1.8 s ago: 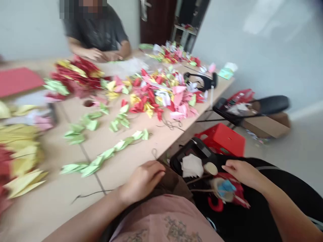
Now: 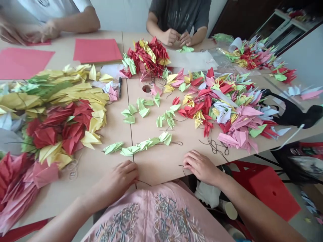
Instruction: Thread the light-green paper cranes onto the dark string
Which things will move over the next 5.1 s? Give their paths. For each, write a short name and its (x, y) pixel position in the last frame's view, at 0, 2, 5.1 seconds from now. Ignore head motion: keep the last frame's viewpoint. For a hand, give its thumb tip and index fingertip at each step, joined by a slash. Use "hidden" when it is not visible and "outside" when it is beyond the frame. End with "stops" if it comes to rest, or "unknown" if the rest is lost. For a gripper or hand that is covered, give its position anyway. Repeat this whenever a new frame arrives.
dark string: (146, 184) (132, 160) (143, 167)
left hand: (136, 175)/(135, 183) (41, 154)/(53, 158) unknown

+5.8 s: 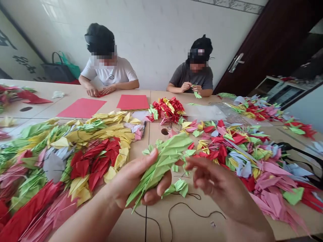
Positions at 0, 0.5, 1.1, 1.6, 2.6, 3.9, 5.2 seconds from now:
bunch of light-green paper cranes: (160, 165) (167, 167) (177, 163) (180, 156) (165, 154) (156, 153) (157, 157)
left hand: (159, 148)/(180, 168) (162, 147)/(181, 159) (170, 175)/(169, 155) (167, 167)/(167, 144) (153, 164)/(150, 131) (153, 149)/(150, 136) (159, 152)/(156, 141)
right hand: (191, 183)/(182, 165) (192, 155)/(189, 147) (189, 175)/(186, 152) (194, 161)/(195, 144) (183, 165)/(192, 144) (194, 165)/(201, 146) (195, 188)/(182, 156)

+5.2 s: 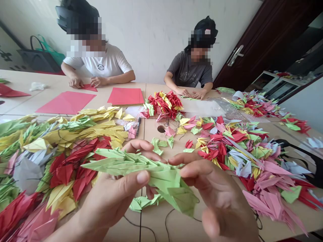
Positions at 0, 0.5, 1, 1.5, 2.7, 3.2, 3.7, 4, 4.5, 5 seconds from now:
bunch of light-green paper cranes: (149, 175) (157, 179) (161, 180) (159, 180) (166, 185) (156, 168) (166, 168) (172, 168) (173, 169) (174, 167)
left hand: (152, 167)/(149, 150) (152, 166)/(155, 162) (156, 169)/(165, 165) (148, 161)/(155, 160) (167, 207)/(174, 158) (154, 160)/(161, 153) (176, 180)/(169, 168) (170, 175)/(168, 174) (172, 185)/(172, 168) (169, 178)/(172, 164)
right hand: (207, 232)/(184, 173) (183, 187)/(186, 174) (178, 181)/(176, 170) (184, 182)/(183, 171) (173, 181)/(169, 171) (165, 166)/(166, 168) (184, 158)/(183, 165) (196, 153)/(196, 165) (197, 150)/(196, 160) (203, 152)/(200, 160)

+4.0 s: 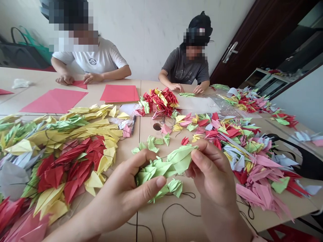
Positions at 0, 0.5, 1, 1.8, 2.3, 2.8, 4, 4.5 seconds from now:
bunch of light-green paper cranes: (166, 167) (167, 168) (168, 166) (168, 167) (167, 170) (169, 167) (162, 167) (171, 162)
left hand: (164, 175)/(162, 173) (166, 184)/(166, 167) (163, 177)/(166, 163) (163, 176)/(163, 167) (166, 175)/(163, 180) (163, 176)/(160, 177) (168, 180)/(167, 167) (166, 175)/(163, 137)
right hand: (191, 150)/(190, 162) (191, 148)/(191, 158) (197, 149)/(194, 158) (186, 153)/(186, 155) (193, 152)/(190, 169) (192, 148)/(195, 170) (170, 160)/(173, 145) (182, 154)/(189, 138)

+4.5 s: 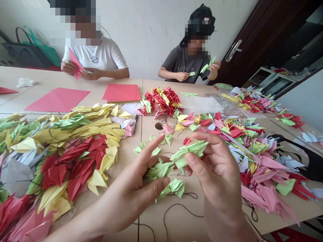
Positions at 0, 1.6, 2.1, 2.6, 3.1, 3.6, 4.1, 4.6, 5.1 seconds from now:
bunch of light-green paper cranes: (174, 163) (171, 169) (170, 169) (174, 169) (173, 171) (176, 164) (180, 155) (179, 155) (182, 154)
left hand: (169, 175)/(166, 137) (159, 160)/(172, 145) (163, 164)/(172, 149) (164, 180)/(174, 156) (161, 162)/(171, 167) (150, 150)/(173, 155) (163, 184)/(168, 140) (159, 166)/(169, 143) (163, 179)/(168, 141)
right hand: (186, 155)/(193, 138) (188, 147)/(203, 128) (184, 157)/(202, 129) (198, 154)/(218, 125) (195, 156)/(211, 124) (202, 142)/(218, 119) (209, 137)/(229, 115) (207, 137)/(228, 114) (208, 138)/(231, 115)

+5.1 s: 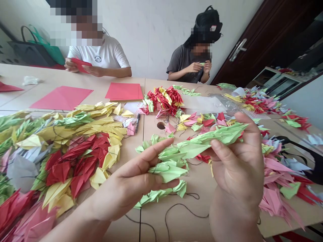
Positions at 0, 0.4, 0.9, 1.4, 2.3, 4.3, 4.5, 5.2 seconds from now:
bunch of light-green paper cranes: (186, 153) (187, 157) (188, 159) (174, 169) (170, 172) (165, 153) (164, 156) (150, 167)
left hand: (167, 179)/(172, 140) (162, 179)/(174, 146) (168, 176)/(174, 146) (168, 160)/(179, 156) (170, 165)/(175, 178) unknown
right hand: (213, 138)/(238, 114) (214, 144)/(247, 115) (204, 153)/(244, 123) (184, 162)/(206, 128) (189, 166)/(197, 140) (189, 142)/(186, 131) (181, 146)/(179, 137) (170, 172)/(165, 160)

